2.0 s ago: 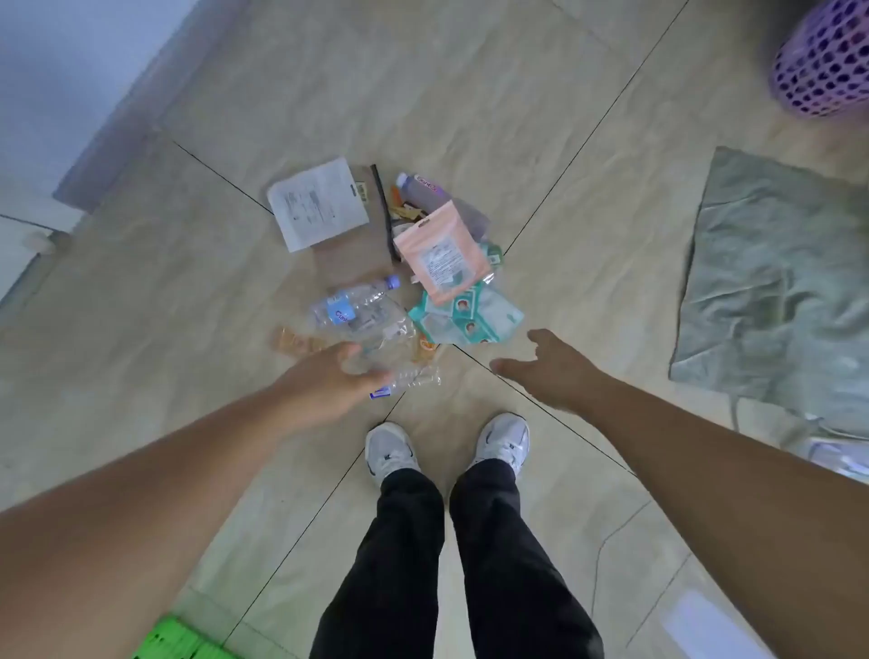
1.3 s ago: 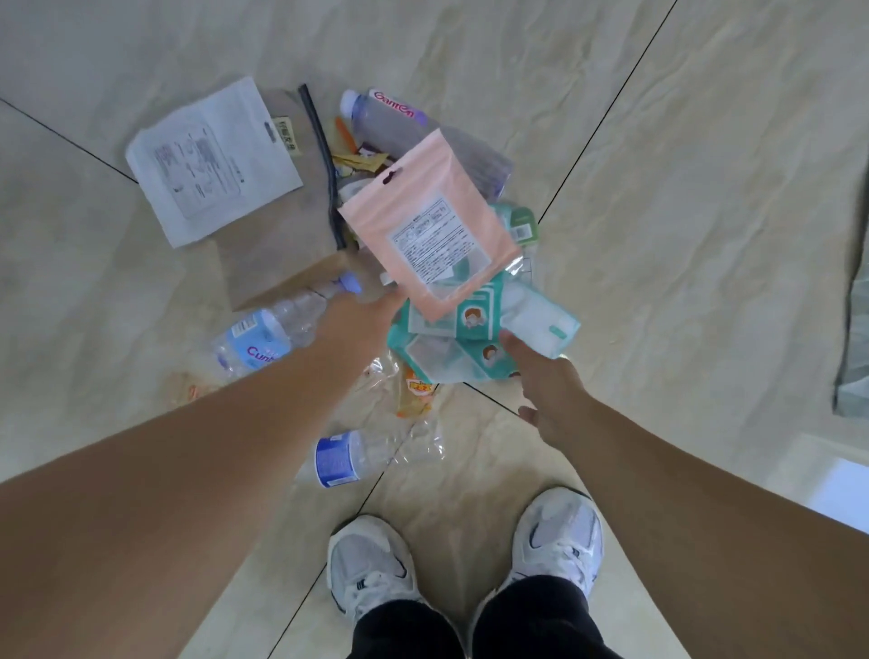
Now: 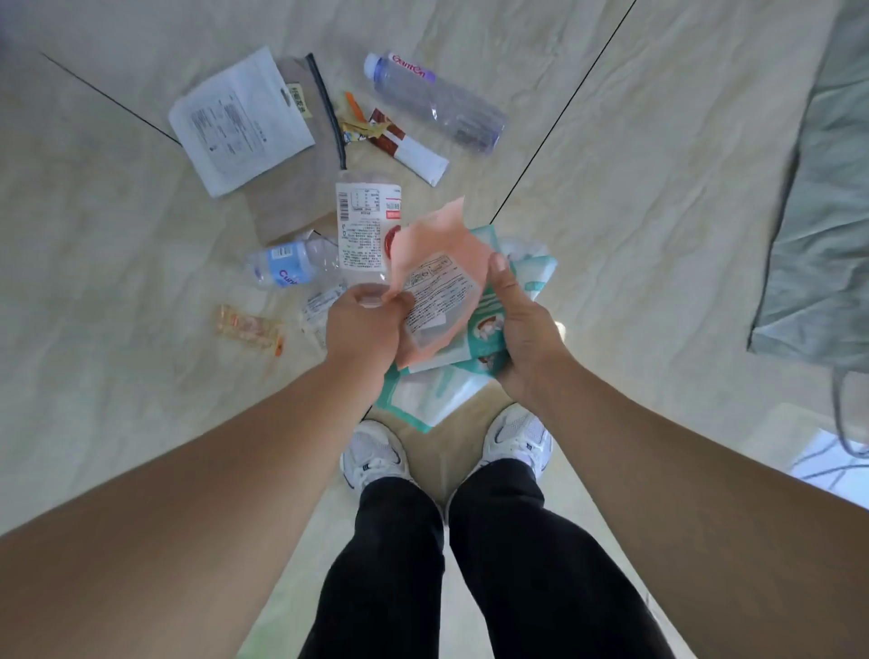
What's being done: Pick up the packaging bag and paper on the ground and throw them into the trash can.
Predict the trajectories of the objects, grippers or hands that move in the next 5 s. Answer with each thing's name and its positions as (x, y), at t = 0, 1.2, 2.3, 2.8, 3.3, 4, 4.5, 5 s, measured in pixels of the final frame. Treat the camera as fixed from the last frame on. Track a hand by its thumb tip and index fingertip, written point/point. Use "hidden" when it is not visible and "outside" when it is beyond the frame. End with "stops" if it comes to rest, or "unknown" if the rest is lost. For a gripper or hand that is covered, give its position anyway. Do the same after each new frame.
pink and teal packaging bags: (441, 306) hidden hidden hidden hidden outside outside outside

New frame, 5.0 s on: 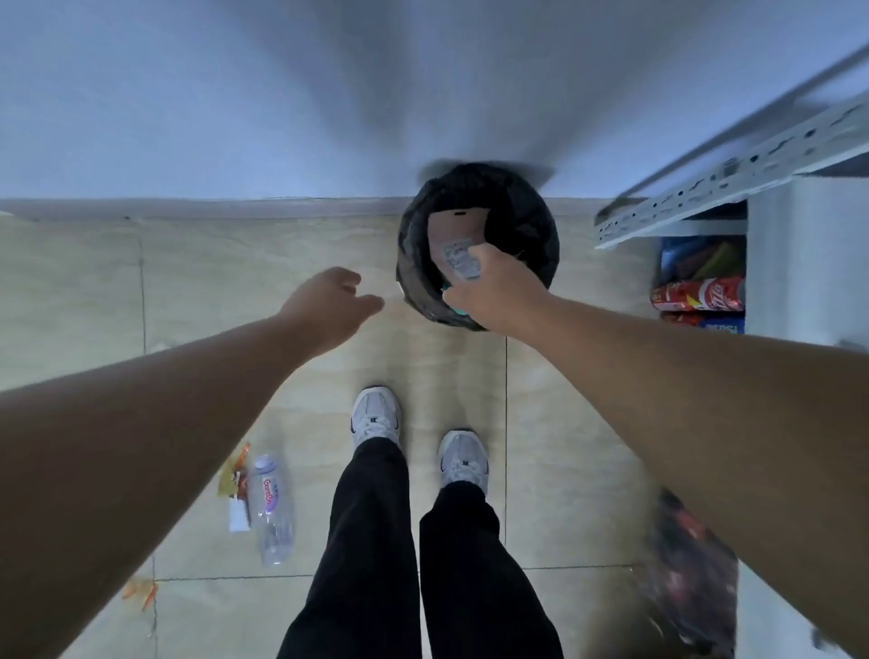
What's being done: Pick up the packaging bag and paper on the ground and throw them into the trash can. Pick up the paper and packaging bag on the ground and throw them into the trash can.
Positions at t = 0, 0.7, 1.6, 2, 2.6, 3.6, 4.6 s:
white paper pouch and brown bag: (178, 394) (178, 394) (178, 394) (178, 394) (177, 417) (200, 434) (162, 462)
brown sachet with white stripe: (239, 505) (239, 505) (239, 505) (239, 505) (210, 517) (192, 481) (138, 516)
left hand: (381, 296)/(359, 277) outside (164, 617)/(164, 610) (235, 513)/(218, 509) (218, 532)/(219, 536) (201, 467)/(201, 478) (159, 498)/(155, 501)
right hand: (448, 291)/(467, 263) (118, 566)/(125, 479) (130, 495)/(153, 484) (176, 422)/(198, 395) (205, 418)/(216, 400) (224, 439)/(220, 428) (166, 481)/(164, 475)

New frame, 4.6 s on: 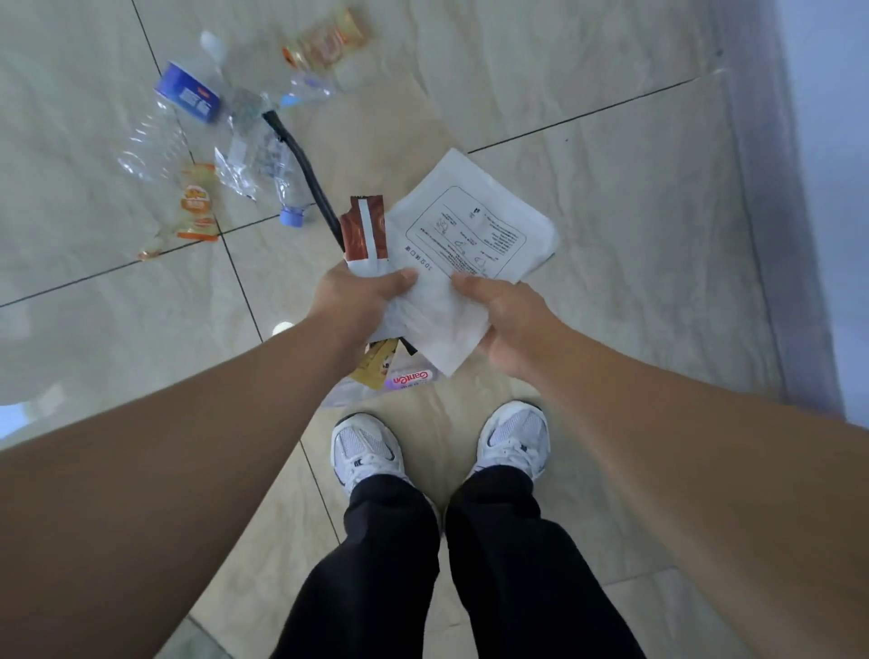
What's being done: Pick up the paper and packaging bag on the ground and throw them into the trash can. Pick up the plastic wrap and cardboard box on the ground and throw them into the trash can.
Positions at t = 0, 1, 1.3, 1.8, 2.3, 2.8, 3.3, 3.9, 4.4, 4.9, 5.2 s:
white paper pouch and brown bag: (455, 251) outside outside outside outside outside outside outside outside hidden hidden
brown sachet with white stripe: (365, 240) outside outside outside outside outside outside outside outside hidden hidden
left hand: (418, 278)/(398, 262) outside outside outside outside outside outside outside/(621, 646) outside outside (1, 351)/(4, 302)
right hand: (450, 283)/(449, 270) outside outside outside outside outside outside outside outside (54, 519)/(219, 398) (239, 333)/(323, 286)

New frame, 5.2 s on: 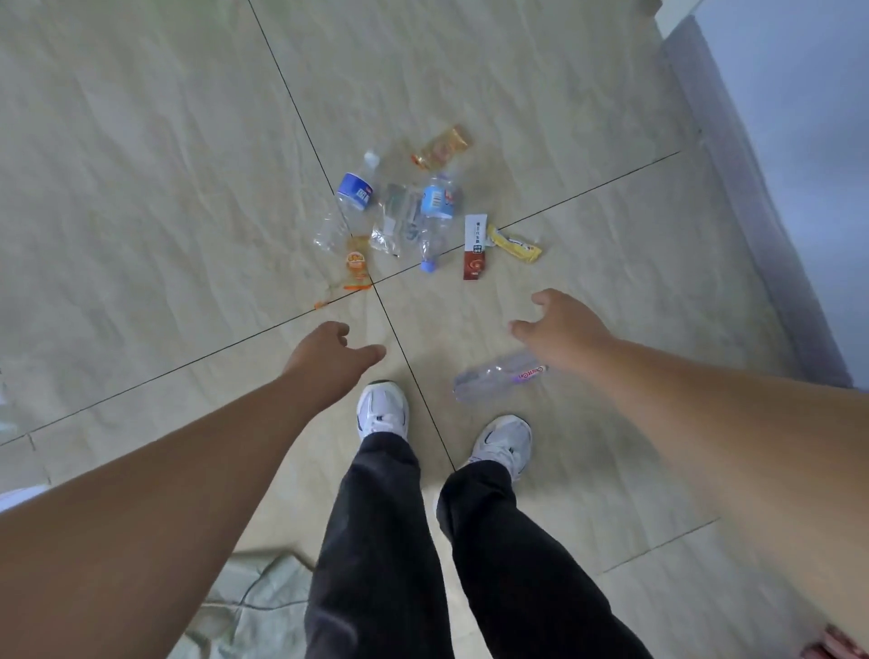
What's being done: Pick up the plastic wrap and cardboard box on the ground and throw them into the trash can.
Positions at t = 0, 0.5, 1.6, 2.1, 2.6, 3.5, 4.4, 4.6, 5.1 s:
clear plastic wrappers: (396, 219) (396, 219) (427, 193) (428, 188) (410, 239) (460, 151) (559, 247) (637, 325) outside
white and brown printed packet: (474, 246) (474, 246) (479, 234) (488, 237) (506, 238) (525, 222) (638, 320) (699, 377) outside
left hand: (382, 343)/(345, 323) (386, 269)/(355, 278) (413, 214)/(397, 216) (428, 208)/(401, 186) (396, 246)/(391, 243) (449, 160)/(445, 150) (542, 274)/(541, 270) (630, 346)/(619, 328) outside
right hand: (510, 319)/(535, 293) (476, 260)/(506, 262) (481, 239)/(494, 233) (497, 247)/(501, 236) (509, 239)/(508, 239) (521, 221)/(522, 224) (645, 332)/(634, 320) (712, 380)/(723, 365) outside

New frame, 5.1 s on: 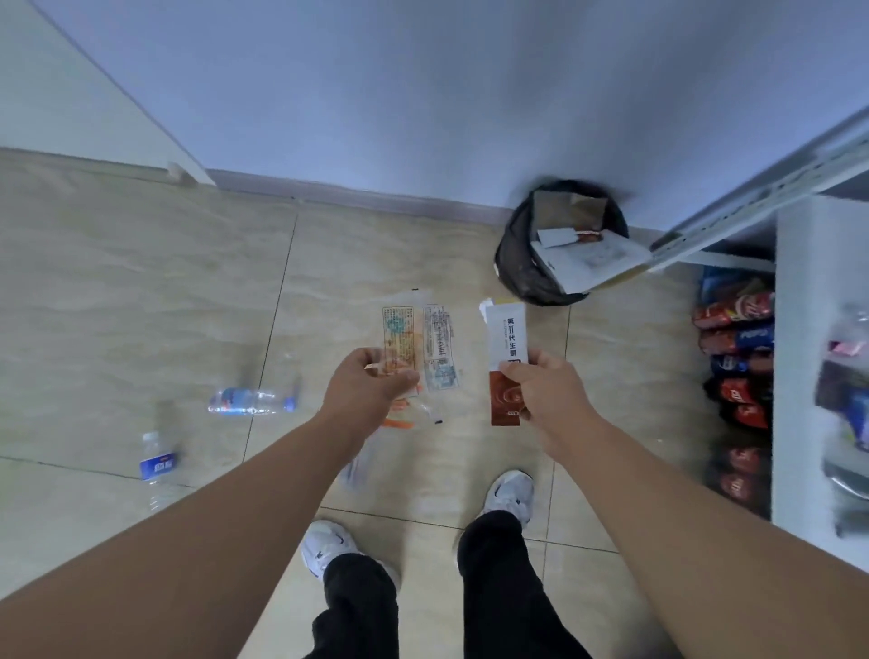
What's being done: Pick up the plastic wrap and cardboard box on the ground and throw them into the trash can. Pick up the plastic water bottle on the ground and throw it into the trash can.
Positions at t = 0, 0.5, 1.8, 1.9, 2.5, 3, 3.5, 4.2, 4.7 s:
clear plastic wrappers: (417, 353) (571, 248) (564, 226) stops
white and brown printed packet: (508, 363) (633, 289) (597, 243) stops
bottle with dark blue label: (159, 472) (159, 472) (159, 472) (159, 472) (159, 472) (159, 472) (159, 472) (166, 471) (199, 397)
purple-tinted Ganten bottle: (356, 469) (356, 469) (356, 469) (356, 469) (356, 469) (356, 469) (356, 469) (366, 420) (249, 363)
left hand: (414, 376)/(396, 362) (580, 254)/(556, 246) (501, 273)/(466, 247) (470, 300)/(431, 277) (278, 590)/(235, 563) (190, 609)/(163, 588) (169, 522)/(155, 507) (187, 493)/(160, 496) (220, 412)/(211, 414)
right hand: (500, 368)/(500, 354) (635, 280)/(639, 268) (554, 243)/(558, 234) (521, 269)/(524, 244) (346, 494)/(372, 441) (282, 524)/(326, 485) (283, 486)/(319, 464) (333, 432)/(359, 418) (240, 377)/(247, 376)

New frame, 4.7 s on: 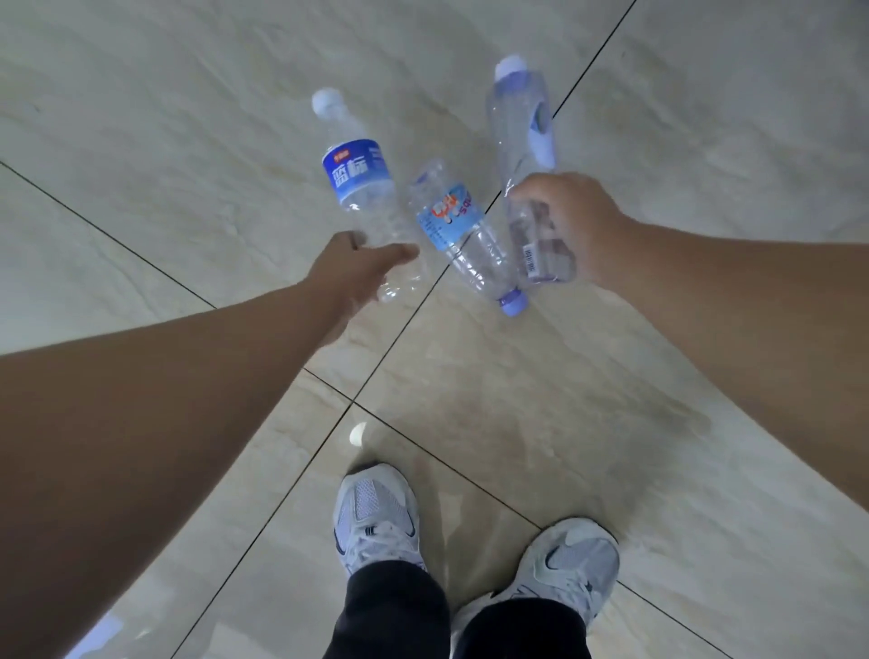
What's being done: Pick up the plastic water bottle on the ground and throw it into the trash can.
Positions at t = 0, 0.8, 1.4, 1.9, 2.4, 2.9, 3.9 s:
bottle with dark blue label: (367, 197) (593, 377) hidden hidden outside outside outside
bottle with light blue label: (466, 238) (581, 476) hidden hidden outside outside outside
purple-tinted Ganten bottle: (530, 174) (668, 447) hidden hidden hidden outside outside
left hand: (416, 249)/(371, 243) (660, 479)/(586, 402) unknown
right hand: (510, 195)/(516, 201) (673, 441)/(588, 421) unknown

